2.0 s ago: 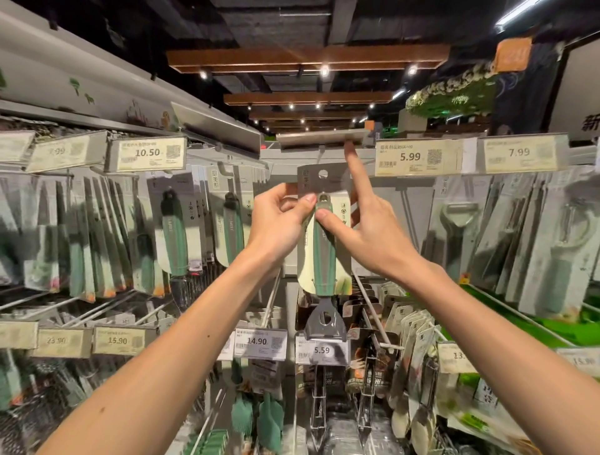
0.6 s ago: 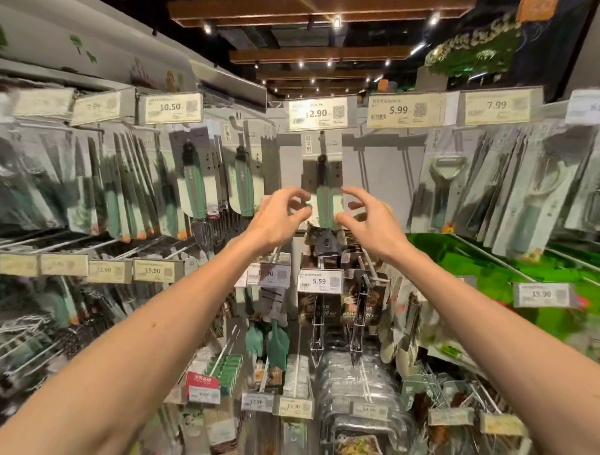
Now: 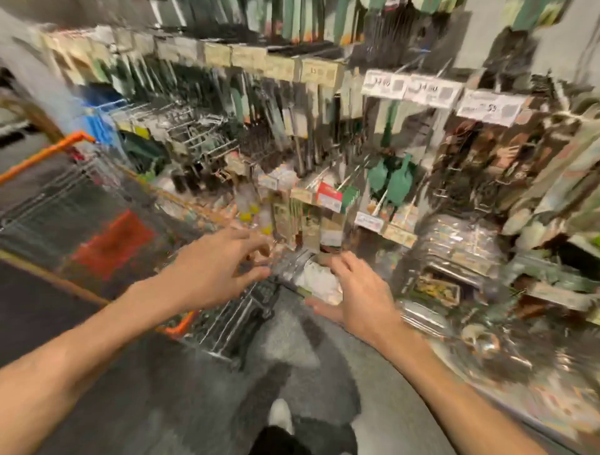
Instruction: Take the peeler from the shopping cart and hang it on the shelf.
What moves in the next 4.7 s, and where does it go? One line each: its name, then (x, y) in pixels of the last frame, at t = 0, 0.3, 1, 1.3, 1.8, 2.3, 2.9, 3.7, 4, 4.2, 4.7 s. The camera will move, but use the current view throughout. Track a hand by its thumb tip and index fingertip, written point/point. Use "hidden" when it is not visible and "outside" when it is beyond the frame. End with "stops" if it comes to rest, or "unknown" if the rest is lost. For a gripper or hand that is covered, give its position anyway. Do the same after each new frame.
green-handled Y peeler on card: hidden hidden (180, 320) (180, 320) (178, 318) (170, 316) (134, 269) outside outside outside (22, 171)
green-handled Y peeler on card: hidden hidden (192, 309) (192, 309) (192, 309) (189, 308) (146, 267) outside outside outside (25, 127)
green-handled Y peeler on card: hidden (202, 300) (202, 300) (202, 300) (200, 299) (201, 303) (178, 270) outside outside outside outside
left hand: (274, 269)/(266, 251) (155, 325)/(156, 306) (130, 291)/(130, 288) (153, 295)/(153, 289) (172, 309)/(170, 285) (166, 298)/(167, 297) (131, 262)/(123, 258) outside outside outside outside/(71, 73)
right hand: (304, 299)/(321, 264) (199, 340)/(213, 309) (155, 300)/(165, 296) (176, 292)/(186, 291) (190, 301)/(206, 286) (194, 300)/(206, 294) (168, 265)/(173, 266) outside outside outside outside/(7, 74)

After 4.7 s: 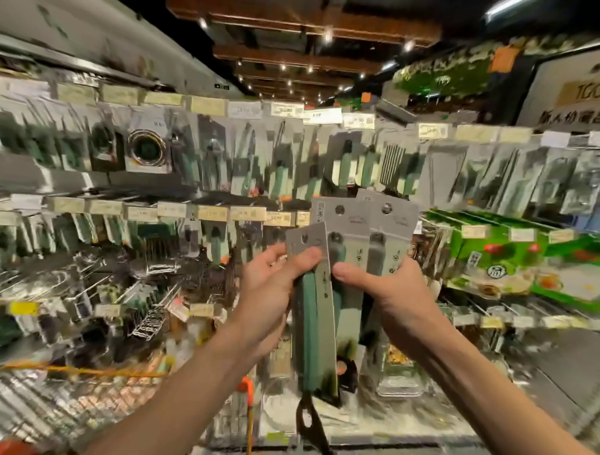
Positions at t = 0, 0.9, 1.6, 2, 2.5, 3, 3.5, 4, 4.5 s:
green-handled Y peeler on card: (311, 324) (386, 220) (378, 172) (379, 164) (370, 166) (379, 156) hidden hidden hidden
green-handled Y peeler on card: (347, 281) (412, 209) (399, 175) (400, 173) (396, 174) (397, 177) (382, 179) (378, 161) (374, 164)
green-handled Y peeler on card: (384, 258) (426, 202) (423, 174) (423, 173) (417, 175) (416, 177) (402, 188) (400, 193) (394, 197)
left hand: (319, 257)/(307, 244) (389, 188)/(388, 191) (381, 162)/(380, 154) (384, 147)/(384, 140) (377, 151)/(379, 145) (383, 163)/(383, 153) (385, 184)/(378, 160) (381, 162)/(381, 146) (380, 164)/(379, 146)
right hand: (337, 273)/(337, 250) (411, 199)/(413, 189) (401, 165)/(404, 165) (401, 165)/(404, 158) (397, 164)/(400, 159) (397, 169)/(401, 160) (394, 166)/(396, 163) (399, 165)/(397, 166) (399, 165)/(394, 162)

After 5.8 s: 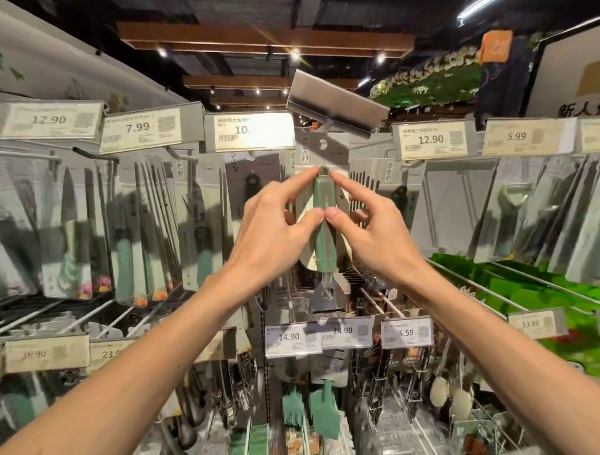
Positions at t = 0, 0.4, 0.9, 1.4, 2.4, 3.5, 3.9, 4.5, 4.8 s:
green-handled Y peeler on card: (324, 223) (316, 227) (308, 246) stops
left hand: (321, 205)/(317, 158) (309, 215)/(313, 176) (300, 238)/(309, 214) unknown
right hand: (326, 206)/(327, 167) (315, 220)/(321, 180) (338, 251)/(333, 235) unknown

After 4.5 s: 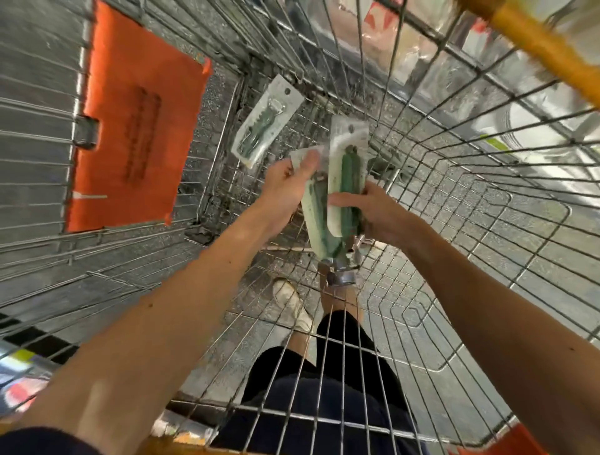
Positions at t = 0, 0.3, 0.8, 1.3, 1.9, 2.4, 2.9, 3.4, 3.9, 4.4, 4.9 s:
green-handled Y peeler on card: (317, 211) (314, 189) (326, 197) (360, 298) hidden hidden hidden hidden hidden hidden hidden
green-handled Y peeler on card: (348, 192) (341, 176) (354, 187) outside hidden hidden hidden hidden hidden hidden hidden
green straight peeler in blister pack: (267, 122) (273, 111) (286, 139) (314, 234) hidden hidden hidden hidden hidden hidden hidden
left hand: (325, 153)/(326, 168) (275, 114)/(266, 122) (285, 162)/(273, 135) (321, 306)/(301, 251) unknown
right hand: (327, 204)/(323, 187) (321, 189)/(321, 177) (331, 195)/(333, 182) (370, 322)/(376, 280) unknown

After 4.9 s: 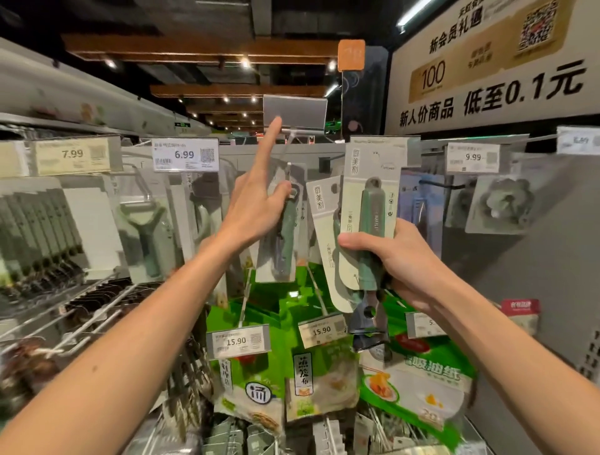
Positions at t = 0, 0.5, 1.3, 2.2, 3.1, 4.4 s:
green-handled Y peeler on card: (330, 244) (329, 255) outside outside outside outside
green-handled Y peeler on card: (370, 230) (371, 240) (71, 375) outside outside outside
left hand: (289, 182)/(279, 117) (294, 189)/(274, 123) outside outside outside outside
right hand: (339, 239)/(339, 226) (342, 246)/(338, 231) (42, 383)/(48, 374) outside outside outside

